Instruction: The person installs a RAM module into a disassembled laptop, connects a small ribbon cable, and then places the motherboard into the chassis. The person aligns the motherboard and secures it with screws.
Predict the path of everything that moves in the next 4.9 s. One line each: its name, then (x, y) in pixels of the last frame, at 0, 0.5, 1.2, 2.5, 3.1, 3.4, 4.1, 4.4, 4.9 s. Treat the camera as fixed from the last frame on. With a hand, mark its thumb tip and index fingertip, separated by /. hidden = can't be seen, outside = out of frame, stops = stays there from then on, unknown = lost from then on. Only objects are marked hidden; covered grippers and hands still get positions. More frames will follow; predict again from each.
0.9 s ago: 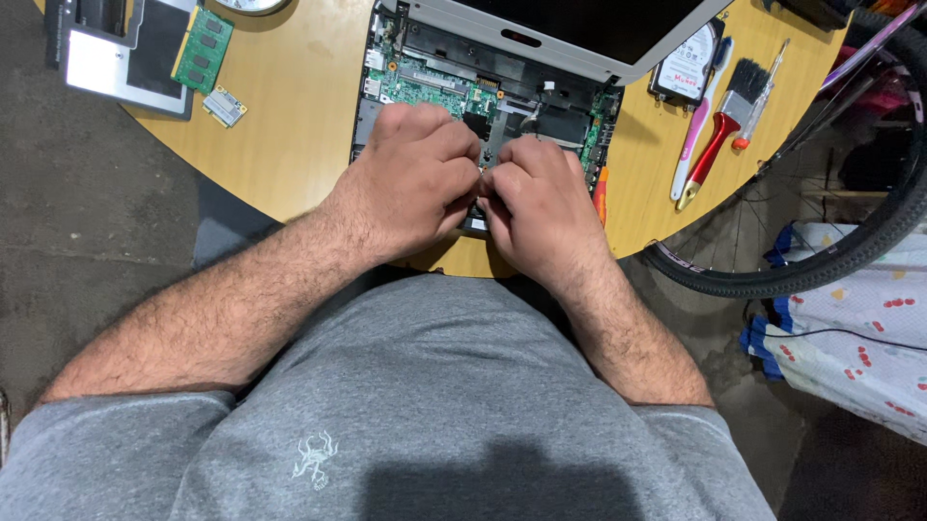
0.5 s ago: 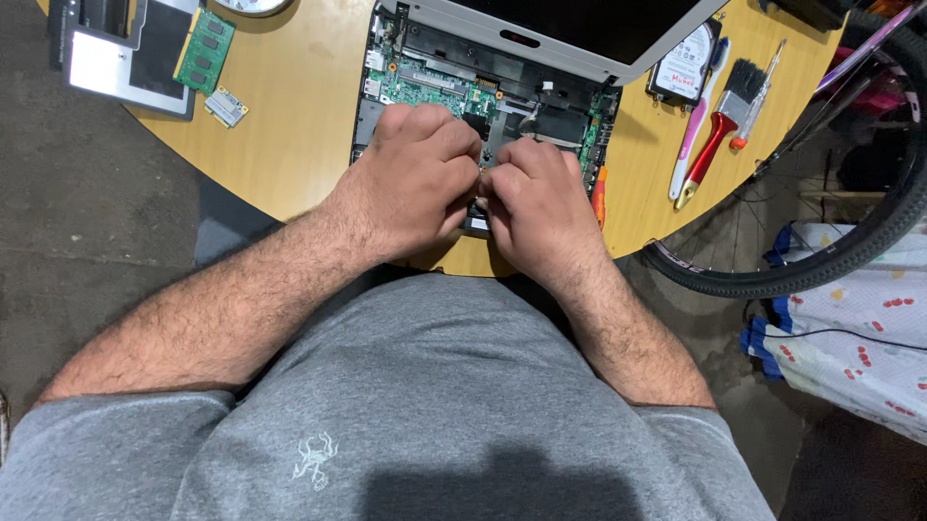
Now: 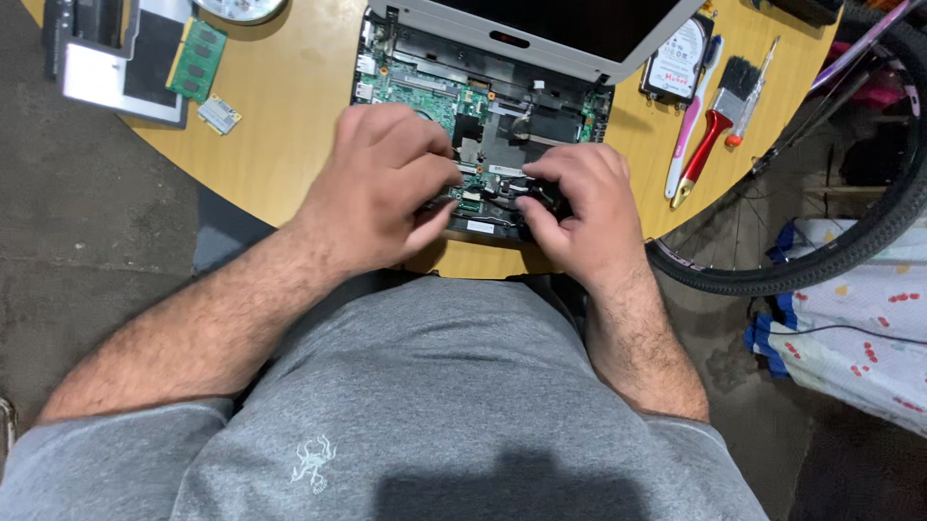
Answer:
left hand: (453, 195)/(445, 186) (399, 201)/(388, 191) (403, 203)/(388, 199) (536, 106)/(564, 101) (485, 150)/(492, 154) (481, 164)/(489, 170) (491, 196)/(498, 190) (500, 199)/(500, 193) (512, 225)/(515, 201)
right hand: (520, 201)/(525, 173) (492, 210)/(488, 199) (552, 200)/(546, 200) (654, 200)/(656, 198) (520, 200)/(519, 191) (527, 203)/(530, 194) (551, 207)/(547, 204) (548, 208)/(548, 204) (603, 224)/(608, 212)

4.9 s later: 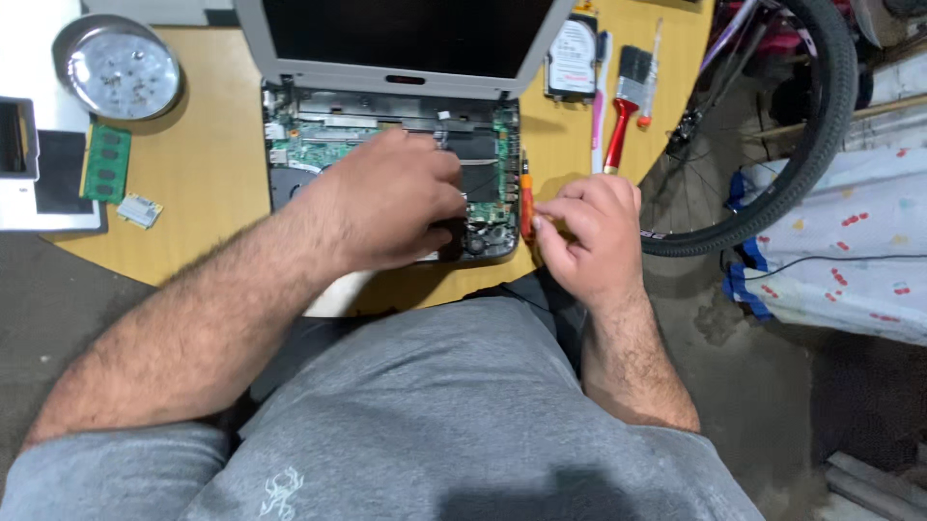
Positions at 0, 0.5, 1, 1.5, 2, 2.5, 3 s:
orange-handled screwdriver: (526, 200) (526, 200) (564, 178) (568, 188) (568, 194) stops
round metal screw dish: (120, 72) (120, 72) (120, 72) (157, 79) (214, 159) (224, 157) (224, 157)
left hand: (447, 239)/(445, 216) (370, 329)/(367, 308) (176, 228)/(158, 199) (161, 122)/(163, 121) (160, 180)/(182, 179) (224, 185)/(212, 184) (213, 180)/(205, 176)
right hand: (533, 219)/(534, 208) (526, 256)/(540, 233) (575, 202)/(584, 191) (576, 216)/(589, 205) (572, 220)/(589, 208) stops

